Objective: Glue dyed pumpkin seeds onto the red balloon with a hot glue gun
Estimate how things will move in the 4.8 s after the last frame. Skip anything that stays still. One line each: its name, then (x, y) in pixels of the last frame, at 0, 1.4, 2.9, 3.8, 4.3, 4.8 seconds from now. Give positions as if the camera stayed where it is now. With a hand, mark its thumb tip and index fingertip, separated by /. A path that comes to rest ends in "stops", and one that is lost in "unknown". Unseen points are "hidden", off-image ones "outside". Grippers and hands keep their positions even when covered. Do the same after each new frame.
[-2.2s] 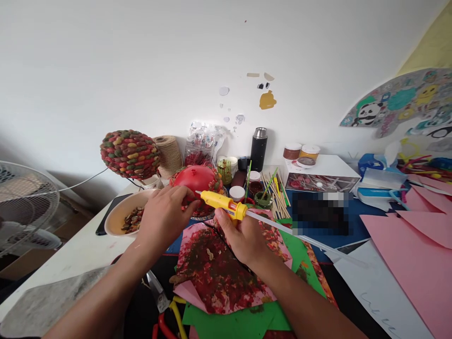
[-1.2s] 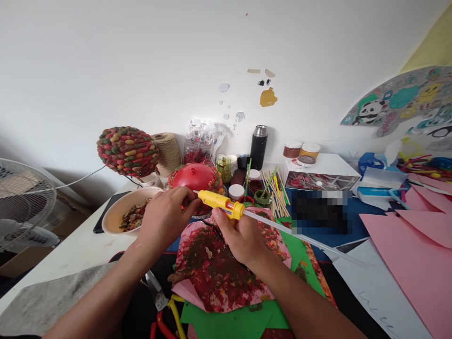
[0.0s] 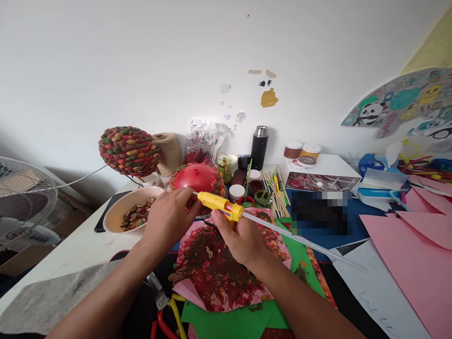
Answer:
yellow hot glue gun: (221, 205) (223, 207) (211, 222) (212, 220) (214, 218) (211, 219)
left hand: (196, 200)/(191, 208) (148, 200)/(153, 202) (159, 200)/(161, 201) (154, 201)/(156, 208) (201, 229)/(206, 241) (199, 239)/(206, 243)
right hand: (213, 210)/(218, 226) (214, 213)/(215, 229) (203, 227)/(210, 241) (203, 227)/(208, 239) (201, 227)/(201, 229) (198, 227)/(198, 230)

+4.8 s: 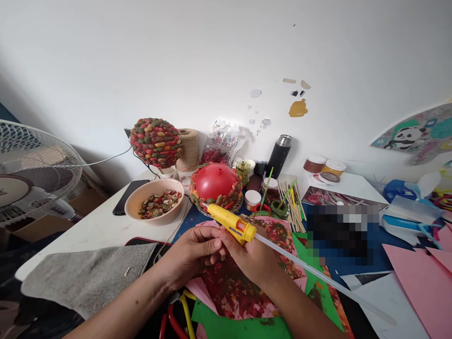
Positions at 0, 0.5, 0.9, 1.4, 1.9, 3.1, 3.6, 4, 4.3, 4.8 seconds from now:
yellow hot glue gun: (232, 222) (239, 216) (243, 215) (246, 214) (247, 215) (245, 214) (243, 217) (242, 214) (247, 214) (252, 212)
olive-green dyed seed shell: hidden (211, 238) (222, 253) (236, 273) (215, 235) (228, 225) (227, 229) (227, 226) (225, 220) (216, 204)
left hand: (223, 241)/(224, 245) (214, 240)/(214, 240) (221, 257)/(227, 253) (232, 277)/(239, 273) (219, 239)/(217, 241) (230, 222)/(227, 225) (228, 225)/(230, 224) (230, 224)/(231, 226) (224, 219)/(227, 220) (217, 204)/(217, 203)
right hand: (220, 228)/(218, 231) (232, 222)/(226, 234) (241, 218)/(220, 227) (243, 217)/(228, 228) (241, 218)/(225, 221) (227, 220)/(224, 216) (227, 220)/(223, 221) (231, 218)/(226, 227) (237, 218)/(239, 242) (244, 216)/(233, 222)

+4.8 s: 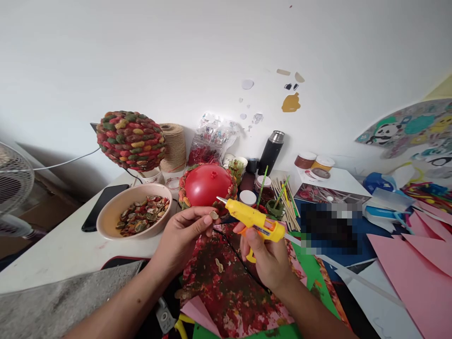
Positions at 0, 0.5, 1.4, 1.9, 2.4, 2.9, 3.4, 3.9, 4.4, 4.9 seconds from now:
yellow hot glue gun: (254, 220) (249, 221) (244, 229) (245, 226) stops
olive-green dyed seed shell: (214, 216) (205, 208) (201, 206) (202, 208) stops
left hand: (215, 217)/(214, 213) (207, 211)/(204, 204) (203, 211)/(199, 203) (204, 212)/(198, 204) stops
right hand: (247, 227)/(232, 232) (241, 230)/(233, 241) (239, 238)/(234, 254) (241, 234)/(236, 251) stops

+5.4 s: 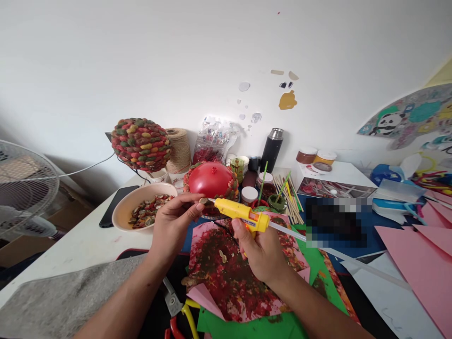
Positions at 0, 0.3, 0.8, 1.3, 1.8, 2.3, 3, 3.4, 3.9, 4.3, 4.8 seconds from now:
yellow hot glue gun: (242, 213) (241, 214) (241, 214) (238, 216) (242, 210) (246, 206) (254, 206) (259, 206) (260, 202) (247, 213) (242, 216)
olive-green dyed seed shell: (203, 201) (202, 201) (202, 200) (200, 199) (209, 213) (227, 233) (234, 252) (236, 261) (218, 239) (194, 198) (201, 201)
left hand: (205, 205)/(201, 199) (204, 204)/(200, 198) (204, 204)/(200, 198) (202, 202)/(199, 196) (211, 215)/(208, 209) (225, 235)/(232, 233) (234, 253)/(237, 252) (237, 264)/(239, 260) (219, 240)/(221, 235) (197, 203)/(192, 195) (203, 207)/(199, 199)
right hand: (235, 219)/(237, 239) (233, 220)/(239, 242) (232, 219)/(239, 241) (232, 221)/(231, 240) (240, 215)/(226, 228) (243, 210)/(226, 219) (253, 209)/(232, 216) (259, 207)/(238, 217) (259, 202)/(237, 211) (242, 218)/(228, 228) (239, 221)/(231, 236)

